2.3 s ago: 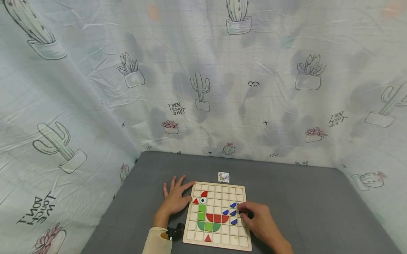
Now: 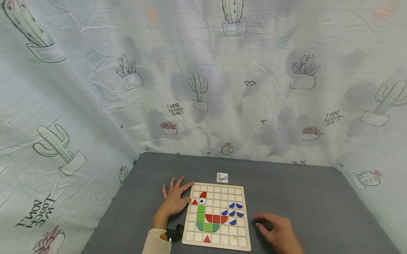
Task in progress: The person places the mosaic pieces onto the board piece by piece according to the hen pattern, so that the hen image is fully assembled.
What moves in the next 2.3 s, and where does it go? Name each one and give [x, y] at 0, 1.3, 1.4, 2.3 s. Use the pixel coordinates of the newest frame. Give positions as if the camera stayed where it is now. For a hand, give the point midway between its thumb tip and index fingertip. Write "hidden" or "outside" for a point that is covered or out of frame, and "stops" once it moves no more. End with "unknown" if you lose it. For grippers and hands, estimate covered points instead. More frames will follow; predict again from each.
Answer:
blue semicircle mosaic piece: [256, 222] [240, 221] stops
right hand: [253, 225] [236, 226] stops

